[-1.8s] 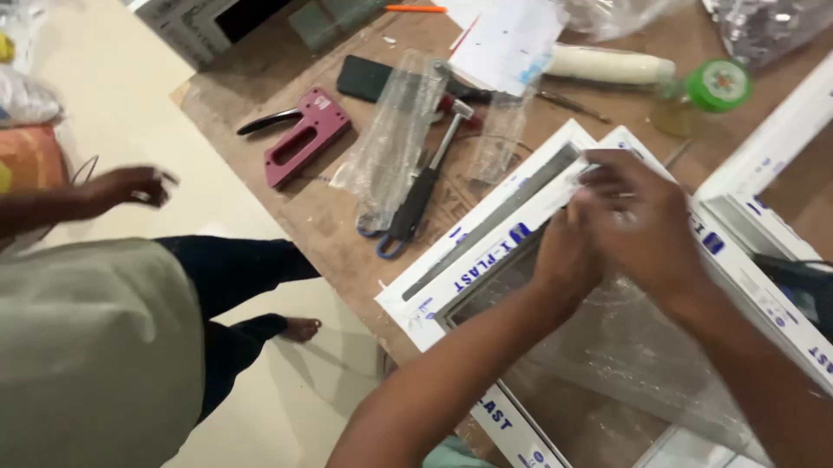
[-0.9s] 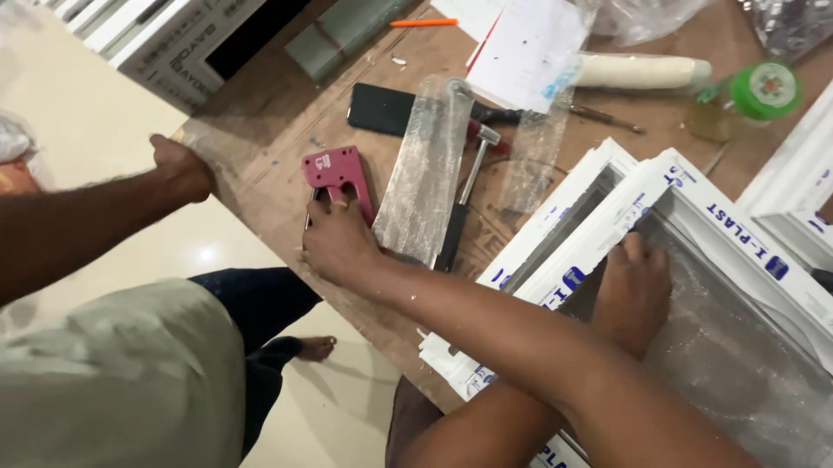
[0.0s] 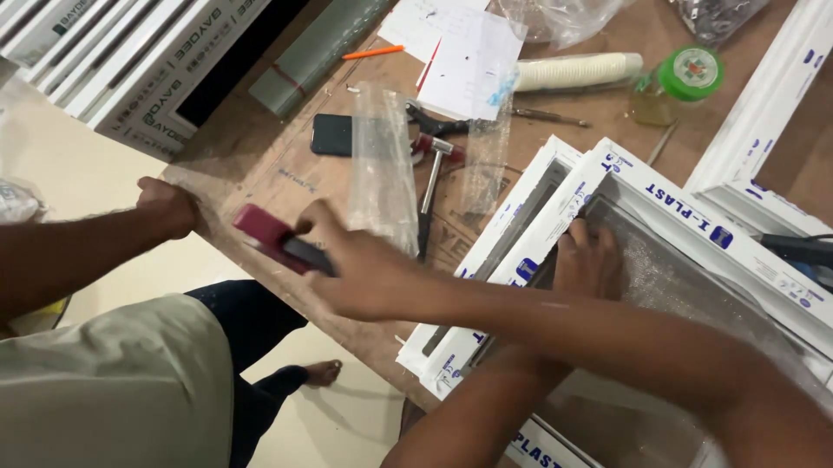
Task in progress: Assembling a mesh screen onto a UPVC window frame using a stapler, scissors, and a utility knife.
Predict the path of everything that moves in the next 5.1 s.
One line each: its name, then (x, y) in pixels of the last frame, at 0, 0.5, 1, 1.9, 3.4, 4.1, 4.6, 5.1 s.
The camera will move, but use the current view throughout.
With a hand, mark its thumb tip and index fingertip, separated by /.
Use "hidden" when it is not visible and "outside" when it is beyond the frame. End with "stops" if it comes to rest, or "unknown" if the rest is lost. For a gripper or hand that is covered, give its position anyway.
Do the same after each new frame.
maroon staple gun: (284, 242) (692, 231) (658, 222) (670, 219) (814, 231) (806, 222) stops
large gray mesh screen sheet: (677, 306) (681, 333) (677, 331) (671, 324) (678, 325) (681, 326) (672, 318) (669, 322)
left hand: (622, 269)/(608, 249) (605, 257)/(590, 237) (597, 258)/(586, 227) (599, 244)/(594, 212) (594, 243)/(591, 210) (605, 243)/(597, 208) (599, 244)/(593, 224) (607, 244)/(596, 208)
right hand: (316, 286)/(308, 229) (681, 227)/(677, 177) (652, 214)/(637, 165) (667, 217)/(647, 167) (749, 244)/(790, 214) (655, 237)/(648, 225) (663, 233)/(653, 215) (658, 231)/(652, 201)

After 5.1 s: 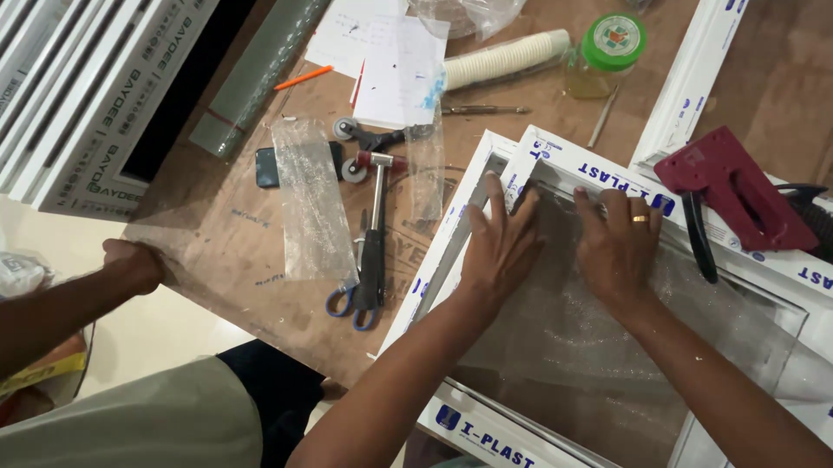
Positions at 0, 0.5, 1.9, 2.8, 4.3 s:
maroon staple gun: (735, 191) (735, 191) (735, 191) (735, 191) (556, 226)
left hand: (544, 240)/(529, 206) (542, 238)/(532, 202) (535, 235)/(527, 187) (538, 234)/(518, 185) (515, 229)/(502, 214)
right hand: (592, 221)/(579, 191) (572, 221)/(561, 196) (559, 226)/(549, 196) (569, 232)/(562, 201) (565, 222)/(566, 174)

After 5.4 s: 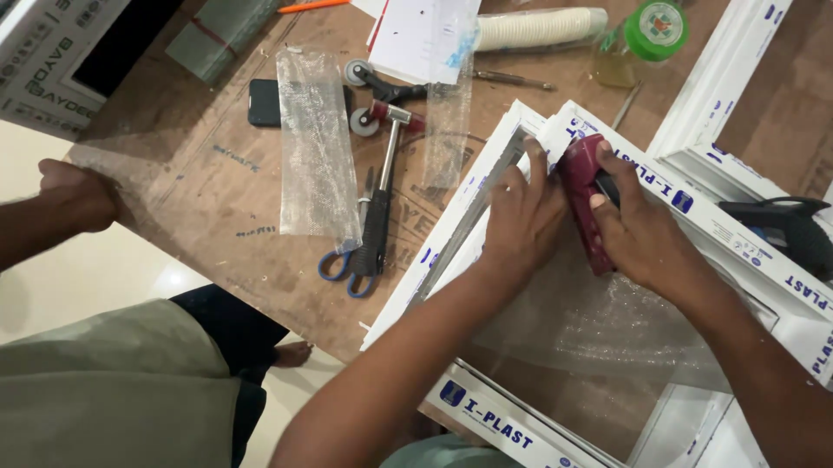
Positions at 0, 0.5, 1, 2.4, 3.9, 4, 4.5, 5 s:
maroon staple gun: (590, 202) (591, 204) (588, 207) (690, 191) (738, 186) stops
large gray mesh screen sheet: (618, 299) (616, 298) (616, 298) (616, 298) (632, 299) (632, 302) (615, 304) (594, 289)
left hand: (546, 197)/(540, 178) (622, 124)/(558, 115) (619, 128)/(547, 117) (552, 252)/(551, 217) (513, 363)/(486, 342) (517, 376)/(488, 352) (495, 367)/(482, 360) (495, 367)/(475, 357)
right hand: (598, 201)/(609, 149) (600, 189)/(612, 152) (609, 177)/(601, 179) (774, 162)/(710, 153) (527, 301)/(519, 254) (532, 297)/(523, 252) (553, 358)/(545, 316) (756, 307)/(744, 309)

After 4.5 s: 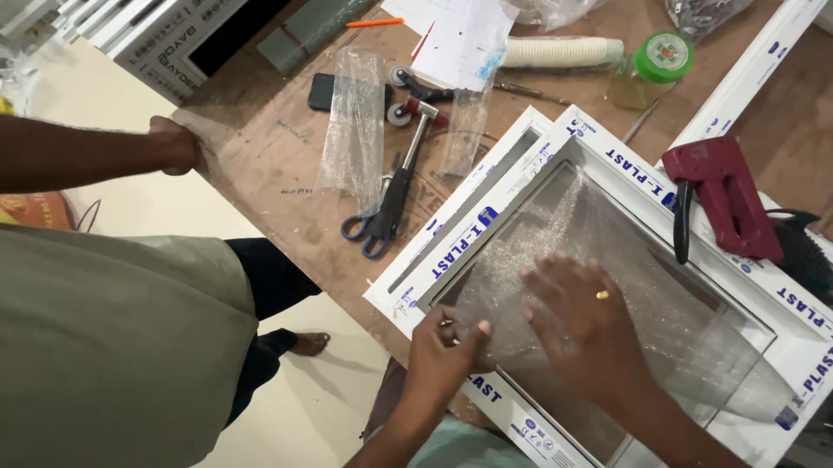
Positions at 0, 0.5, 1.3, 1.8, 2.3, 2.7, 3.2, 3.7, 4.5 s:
left hand: (484, 325)/(474, 322) (483, 322)/(468, 317) (485, 325)/(446, 279) (477, 321)/(466, 299) (453, 320)/(454, 320) (455, 320)/(455, 312) (456, 302)/(441, 293) (459, 275)/(472, 273) (465, 285)/(447, 270)
right hand: (532, 312)/(529, 273) (754, 330)/(747, 338) (732, 374)/(764, 352) (531, 260)/(534, 222) (493, 295)/(491, 265) (484, 311)/(468, 285) (481, 306)/(479, 256) (495, 316)/(495, 254) (497, 314)/(499, 251)

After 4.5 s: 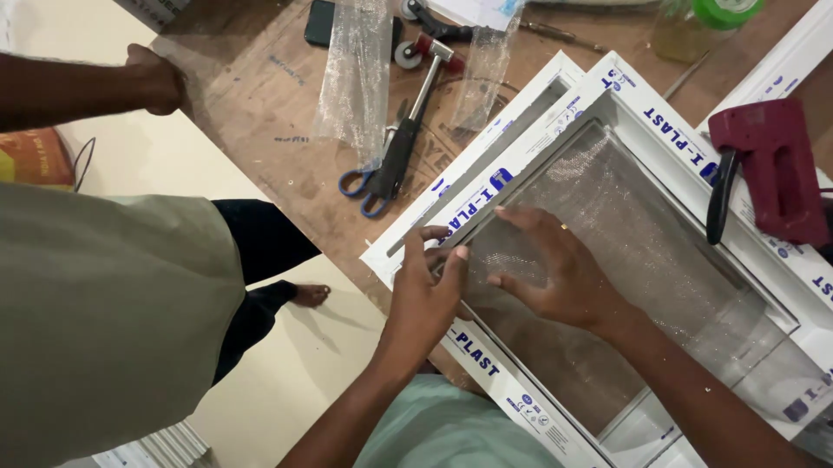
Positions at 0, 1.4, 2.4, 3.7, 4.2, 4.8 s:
large gray mesh screen sheet: (620, 270) (614, 273) (611, 271) (625, 264) (633, 255) (628, 254)
left hand: (462, 249)/(444, 232) (480, 249)/(472, 225) (463, 229)/(462, 201) (476, 158)/(469, 159) (480, 56)/(475, 53) (439, 183)/(446, 161)
right hand: (496, 282)/(501, 214) (499, 270)/(498, 227) (505, 269)/(503, 229) (512, 251)/(509, 207) (510, 246)/(508, 212) (500, 269)/(489, 227)

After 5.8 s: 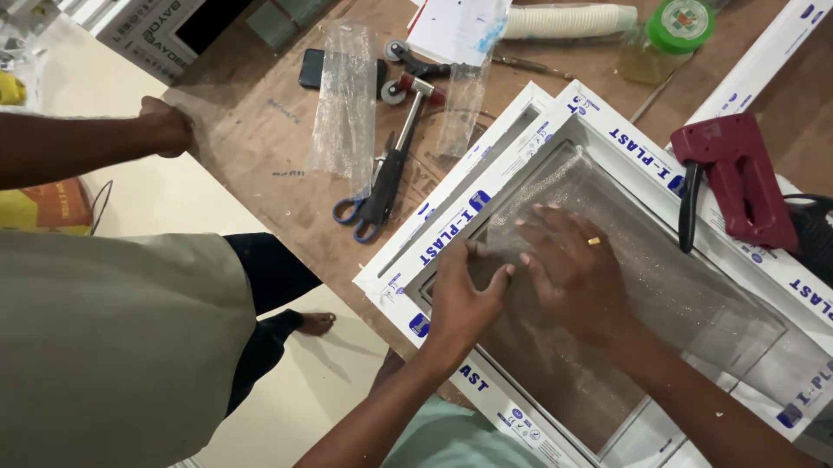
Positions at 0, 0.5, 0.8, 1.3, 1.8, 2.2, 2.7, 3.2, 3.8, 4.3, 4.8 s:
large gray mesh screen sheet: (618, 276) (620, 275) (618, 278) (603, 277) (590, 290) (582, 292) (574, 282) (578, 284) (583, 288) stops
left hand: (509, 269)/(481, 253) (509, 288)/(494, 246) (510, 304)/(487, 241) (481, 309)/(449, 264) (449, 296)/(431, 261) (434, 307)/(415, 269) (457, 347)/(405, 278) (454, 354)/(403, 288) (452, 359)/(395, 306) (447, 361)/(408, 303) (524, 223)/(514, 181)
right hand: (531, 259)/(522, 221) (539, 248)/(530, 220) (542, 242)/(534, 214) (529, 254)/(525, 222) (465, 300)/(452, 262) (457, 305)/(446, 274) (458, 312)/(428, 283) (451, 310)/(424, 284) (447, 304)/(446, 263) (447, 314)/(448, 265) (456, 314)/(453, 269)

